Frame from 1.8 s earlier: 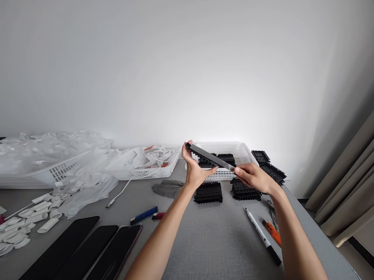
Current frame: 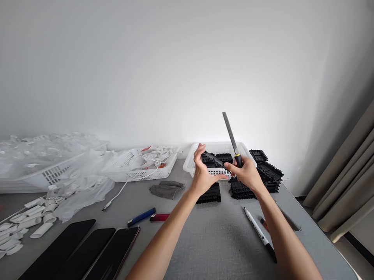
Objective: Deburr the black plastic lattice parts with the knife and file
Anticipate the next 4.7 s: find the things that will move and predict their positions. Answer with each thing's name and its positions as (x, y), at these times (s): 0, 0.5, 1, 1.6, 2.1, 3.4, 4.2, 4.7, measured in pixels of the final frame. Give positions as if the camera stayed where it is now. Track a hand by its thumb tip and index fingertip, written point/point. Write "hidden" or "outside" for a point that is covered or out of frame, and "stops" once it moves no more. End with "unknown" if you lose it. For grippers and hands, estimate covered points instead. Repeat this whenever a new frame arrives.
metal file with yellow and black handle: (235, 147) (246, 147) (248, 145) (238, 169) (240, 172) (240, 170) (244, 143) (243, 145)
left hand: (229, 176)/(206, 151) (214, 161)/(200, 163) (215, 158)/(209, 150) (208, 161)/(204, 155) (208, 164)/(206, 161) (206, 163)/(203, 159) (208, 159)/(202, 152) (210, 157)/(206, 156)
right hand: (224, 165)/(236, 167) (230, 159)/(241, 161) (231, 159)/(242, 161) (245, 174)/(257, 179) (249, 175)/(252, 182) (250, 174)/(253, 180) (240, 154)/(244, 164) (229, 162)/(238, 161)

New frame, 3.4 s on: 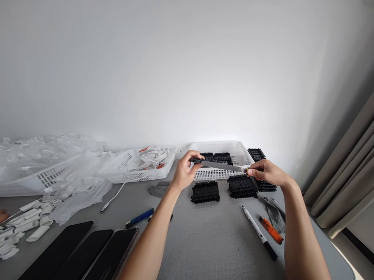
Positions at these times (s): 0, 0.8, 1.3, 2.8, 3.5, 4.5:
black plastic lattice part: (207, 161) (209, 158) (216, 163) (222, 156) (223, 169) (221, 161)
metal file with yellow and black handle: (238, 169) (241, 142) (240, 145) (250, 145) (245, 145) (248, 146)
left hand: (204, 163)/(201, 159) (206, 159)/(200, 152) (208, 157)/(204, 156) (208, 161)/(213, 161) (215, 160)/(215, 154) (218, 163)/(214, 157)
right hand: (248, 173)/(251, 179) (238, 153)/(241, 163) (227, 161)/(236, 160) (233, 157)/(244, 158) stops

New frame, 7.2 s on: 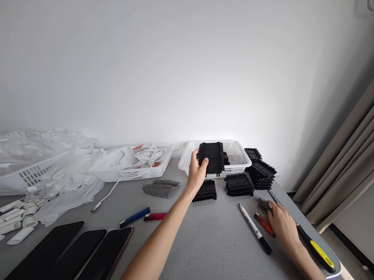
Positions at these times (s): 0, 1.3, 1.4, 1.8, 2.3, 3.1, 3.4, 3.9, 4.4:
black plastic lattice part: (212, 158) (212, 160) (211, 160) (211, 164) (196, 158) (192, 158) (194, 158) (208, 166) (200, 161)
grey abrasive sheet: (265, 205) (222, 161) (221, 161) (225, 158) (211, 161) (208, 163) (221, 161) (218, 158) (210, 173)
left hand: (207, 158)/(202, 149) (206, 156)/(209, 148) (202, 154)/(211, 148) (197, 149)/(209, 143) (181, 144)/(193, 139) (177, 144)/(191, 139) (181, 144)/(194, 141) (202, 150)/(210, 147) (186, 145)/(197, 142)
right hand: (271, 211)/(268, 204) (226, 156)/(224, 145) (226, 157)/(222, 146) (231, 159)/(224, 146) (218, 172)/(208, 159) (217, 173)/(207, 162) (226, 165)/(217, 160) (220, 171)/(213, 157) (214, 177)/(209, 181)

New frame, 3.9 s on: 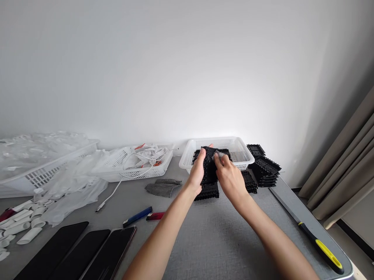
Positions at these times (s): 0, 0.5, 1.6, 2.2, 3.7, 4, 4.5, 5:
black plastic lattice part: (209, 164) (200, 159) (195, 156) (210, 167) (211, 167) (209, 162) (200, 158) (206, 161)
grey abrasive sheet: (219, 156) (209, 172) (226, 164) (217, 155) (220, 157) (218, 158) (212, 164) (220, 168)
left hand: (202, 147)/(211, 145) (185, 143)/(197, 139) (179, 141)/(194, 136) (203, 150)/(216, 146) (200, 153)/(214, 145) (194, 155)/(207, 145) (181, 147)/(197, 139) (191, 146)/(206, 141)
right hand: (221, 169)/(214, 155) (216, 175)/(210, 179) (231, 160)/(224, 152) (221, 167)/(214, 153) (224, 166)/(218, 153) (221, 169)/(214, 157) (217, 175)/(210, 166) (225, 167)/(215, 159)

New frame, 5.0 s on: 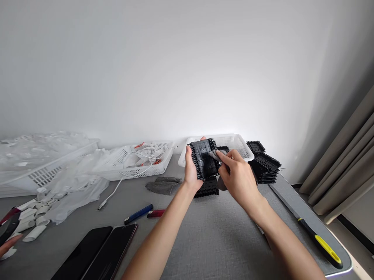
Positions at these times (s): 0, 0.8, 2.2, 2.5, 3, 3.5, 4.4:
black plastic lattice part: (204, 159) (205, 160) (205, 158) (201, 156) (211, 169) (203, 157) (206, 162)
grey abrasive sheet: (218, 166) (218, 172) (204, 170) (204, 177) (215, 159) (197, 172) (223, 160)
left hand: (189, 144)/(204, 139) (191, 146)/(207, 140) (185, 148)/(201, 139) (182, 145)/(198, 137) (205, 150)/(217, 144) (189, 145)/(201, 138) (206, 148)/(205, 152)
right hand: (223, 165)/(213, 157) (224, 166)/(215, 162) (209, 179)/(199, 174) (211, 182)/(201, 184) (223, 161)/(213, 148) (204, 182)/(197, 170) (232, 157)/(222, 153)

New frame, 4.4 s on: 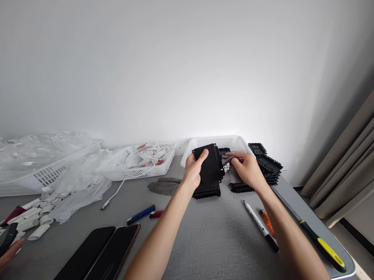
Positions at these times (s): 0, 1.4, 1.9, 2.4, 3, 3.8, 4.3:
black plastic lattice part: (209, 163) (181, 155) (214, 165) (222, 150) (220, 155) (217, 155) (209, 153)
grey abrasive sheet: (226, 162) (222, 191) (230, 173) (236, 166) (237, 161) (238, 156) (221, 153)
left hand: (209, 150)/(208, 153) (177, 140)/(177, 145) (212, 155)/(212, 150) (217, 156)/(213, 149) (210, 152)/(211, 151) (215, 156)/(210, 149) (209, 152)/(204, 148)
right hand: (235, 159)/(225, 154) (220, 178)/(215, 183) (224, 156)/(222, 161) (235, 148)/(230, 151) (236, 148)/(233, 149) (239, 151)/(236, 141) (223, 160)/(216, 153)

